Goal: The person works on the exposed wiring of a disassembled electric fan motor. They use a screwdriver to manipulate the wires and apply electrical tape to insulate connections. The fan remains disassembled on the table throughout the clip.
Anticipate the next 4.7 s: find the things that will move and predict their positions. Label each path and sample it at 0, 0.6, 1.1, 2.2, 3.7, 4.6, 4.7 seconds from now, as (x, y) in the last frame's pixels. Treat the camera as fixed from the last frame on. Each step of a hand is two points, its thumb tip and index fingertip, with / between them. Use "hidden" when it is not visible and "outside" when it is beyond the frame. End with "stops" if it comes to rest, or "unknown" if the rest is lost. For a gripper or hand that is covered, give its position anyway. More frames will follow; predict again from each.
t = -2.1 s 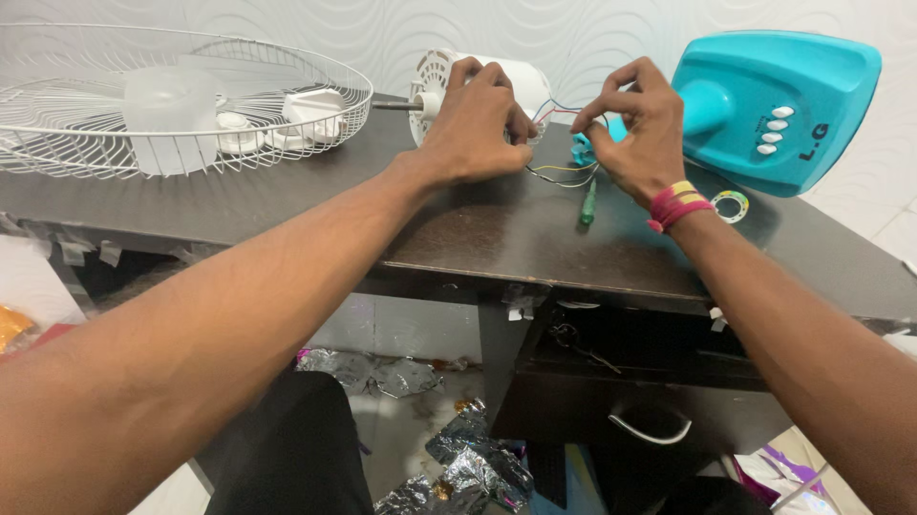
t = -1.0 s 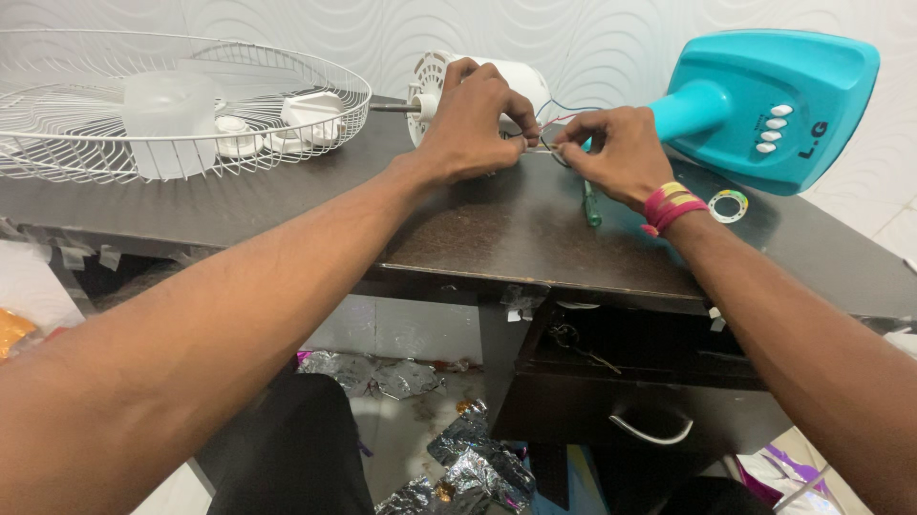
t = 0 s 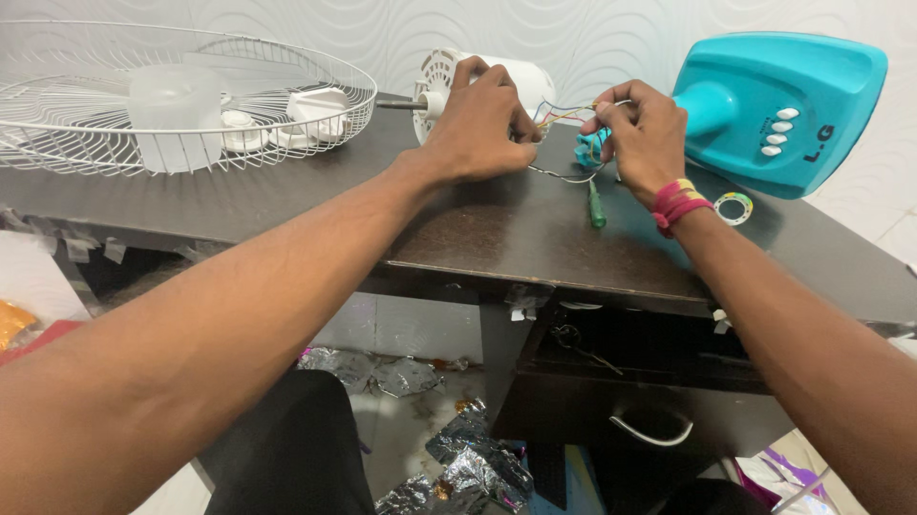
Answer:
left hand: (526, 152)/(528, 142) (521, 148)/(519, 148) (535, 147)/(532, 140) (527, 104)/(522, 106) (528, 159)/(517, 132) (530, 159)/(524, 150) (529, 151)/(526, 150)
right hand: (600, 102)/(596, 106) (561, 179)/(557, 165) (560, 167)/(562, 163) (566, 181)/(590, 152) (564, 174)/(567, 165) (706, 107)/(690, 128) (739, 134)/(730, 143)

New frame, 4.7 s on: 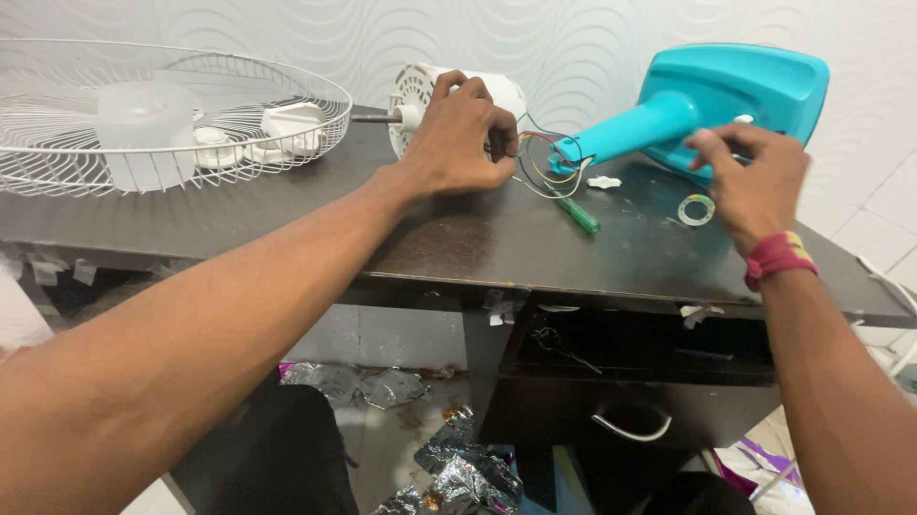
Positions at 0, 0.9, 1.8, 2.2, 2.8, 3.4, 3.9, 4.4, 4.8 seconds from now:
small green and yellow tape roll: (696, 210) (633, 147) (540, 137) (543, 142) (562, 134) (558, 139) (555, 139) stops
left hand: (505, 160)/(501, 159) (535, 134)/(526, 125) (537, 131)/(540, 120) (533, 133)/(546, 118) (556, 149)/(556, 133) (549, 140)/(554, 116) (554, 140)/(555, 121) (548, 139)/(554, 119) (543, 139)/(546, 128)
right hand: (703, 140)/(695, 148) (642, 163)/(637, 146) (548, 161)/(543, 142) (560, 140)/(547, 148) (601, 119)/(571, 146) (571, 136)/(566, 130) (557, 147)/(568, 135) (550, 155)/(561, 140) (551, 159)/(560, 142)

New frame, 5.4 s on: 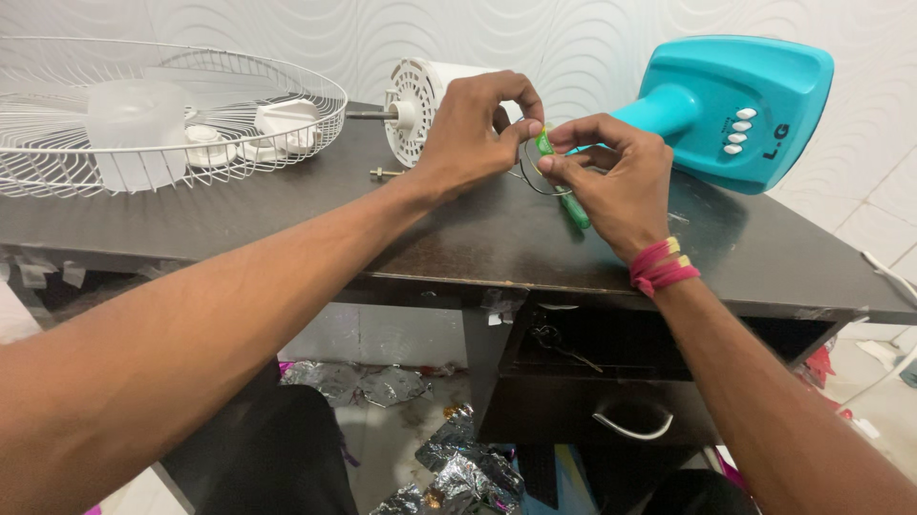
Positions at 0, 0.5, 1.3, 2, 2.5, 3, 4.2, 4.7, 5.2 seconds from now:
small green and yellow tape roll: (543, 140) (543, 143) (559, 141) (552, 155) (549, 165) (543, 164) (531, 176) (519, 186) (518, 203)
green screwdriver: (573, 209) (573, 209) (573, 209) (573, 209) (573, 209) (573, 209) (573, 209) (573, 209) (614, 168)
left hand: (535, 125)/(533, 118) (532, 129)/(532, 121) (564, 168)/(548, 111) (554, 158)/(546, 105) (542, 174)/(550, 131) (546, 158)/(557, 135) (552, 155)/(568, 154) (538, 163)/(558, 178) (541, 192)/(560, 202)
right hand: (544, 157)/(554, 138) (546, 154)/(572, 124) (576, 134)/(577, 121) (560, 134)/(572, 126) (563, 147)/(567, 146) (568, 140)/(559, 144) (570, 137)/(567, 145) (569, 179)/(593, 187) (604, 168)/(614, 164)

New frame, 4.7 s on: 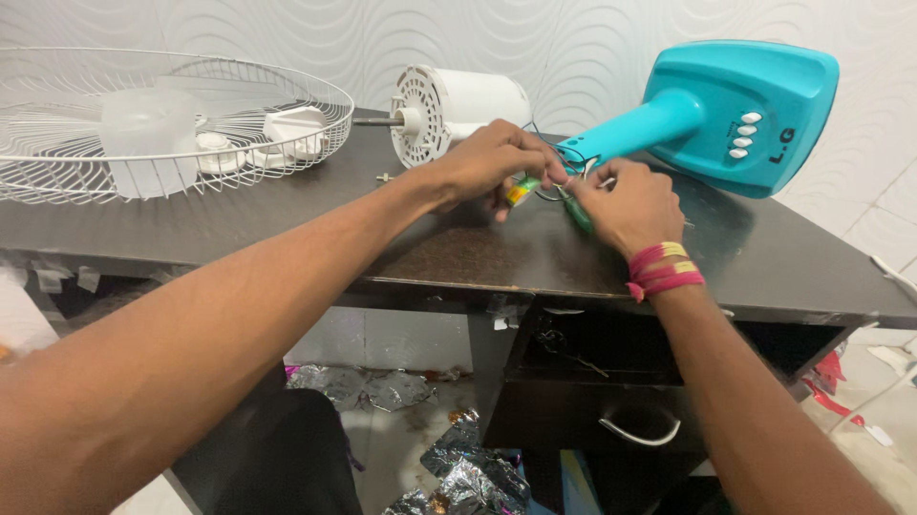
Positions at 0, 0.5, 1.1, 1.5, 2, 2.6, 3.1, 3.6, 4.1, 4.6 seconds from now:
small green and yellow tape roll: (520, 190) (519, 208) (522, 212) (523, 213) (524, 210) (520, 212) (519, 191) (529, 164) (546, 140) (548, 149)
green screwdriver: (576, 212) (614, 173) (603, 159) (600, 162) (614, 152) (626, 150) (631, 151) (636, 150) (600, 155) (613, 155)
left hand: (539, 168)/(559, 182) (542, 197)/(561, 207) (541, 195)/(558, 214) (538, 197)/(557, 219) (554, 185)/(543, 179) (529, 203)/(533, 205) (529, 182)/(533, 178) (547, 145)/(549, 147) (541, 120)/(546, 122) (543, 138)/(548, 132)
right hand: (570, 183)/(594, 191) (605, 172)/(615, 168) (594, 149)/(604, 150) (593, 148)/(599, 149) (608, 140)/(613, 144) (621, 134)/(625, 143) (625, 134)/(630, 143) (631, 132)/(633, 140) (575, 156)/(559, 175) (575, 158)/(573, 177)

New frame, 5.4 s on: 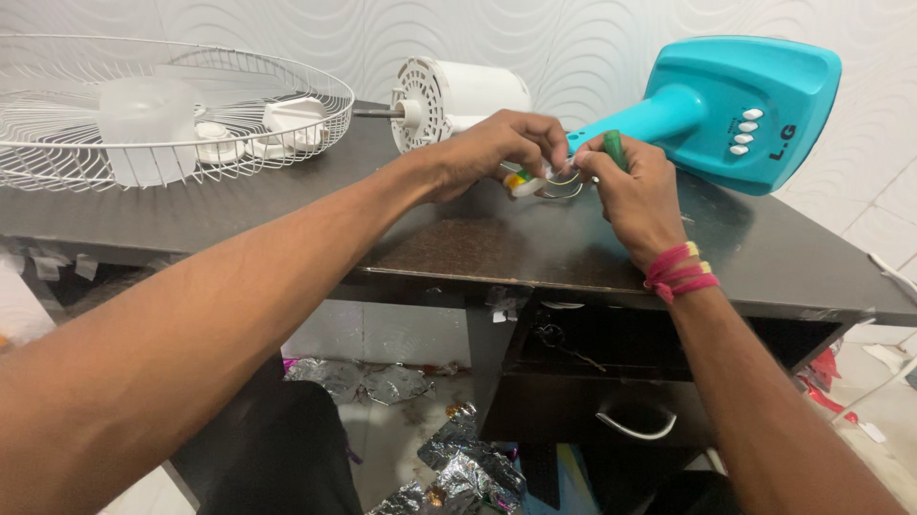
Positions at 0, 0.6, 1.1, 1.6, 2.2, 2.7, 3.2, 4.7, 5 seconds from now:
small green and yellow tape roll: (521, 183) (533, 192) (520, 210) (522, 210) (527, 208) (526, 209) (526, 217) (511, 183) (517, 182)
green screwdriver: (615, 149) (634, 148) (605, 156) (591, 152) (590, 156) (577, 155) (576, 159) (601, 159) (587, 166)
left hand: (535, 171)/(553, 167) (550, 172)/(569, 188) (531, 194)/(555, 214) (539, 191)/(551, 213) (546, 191)/(562, 217) (547, 188)/(559, 218) (538, 213)/(558, 222) (516, 194)/(571, 162) (516, 190)/(558, 154)
right hand: (584, 157)/(579, 168) (626, 130)/(603, 145) (625, 117)/(609, 145) (592, 117)/(592, 140) (582, 121)/(590, 148) (569, 122)/(579, 149) (569, 124)/(580, 151) (567, 172)/(574, 154) (542, 198)/(562, 151)

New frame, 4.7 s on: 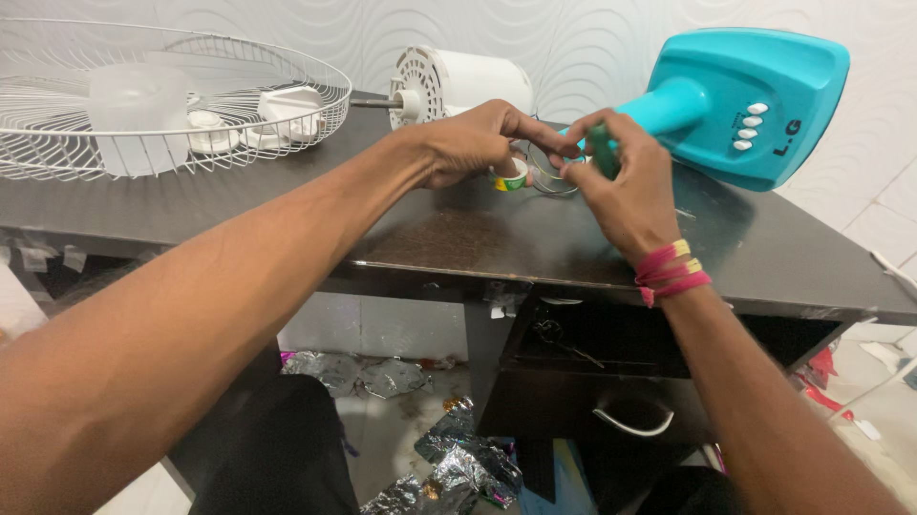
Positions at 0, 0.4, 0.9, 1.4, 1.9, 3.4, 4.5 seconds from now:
small green and yellow tape roll: (510, 175) (516, 173) (518, 164) (523, 164) (523, 158) (513, 164) (517, 164)
green screwdriver: (602, 150) (588, 157) (589, 166) (594, 151) (602, 143) (625, 174) (687, 153)
left hand: (515, 186)/(571, 154) (515, 181)/(558, 145) (520, 170)/(536, 138) (530, 172)/(542, 157) (531, 143)/(548, 150) (539, 151)/(540, 156) (541, 158)/(540, 144)
right hand: (567, 164)/(574, 145) (541, 190)/(562, 142) (541, 175)/(566, 139) (565, 155)/(565, 158) (572, 155)/(574, 144) (599, 178)/(606, 173) (635, 162)/(643, 139)

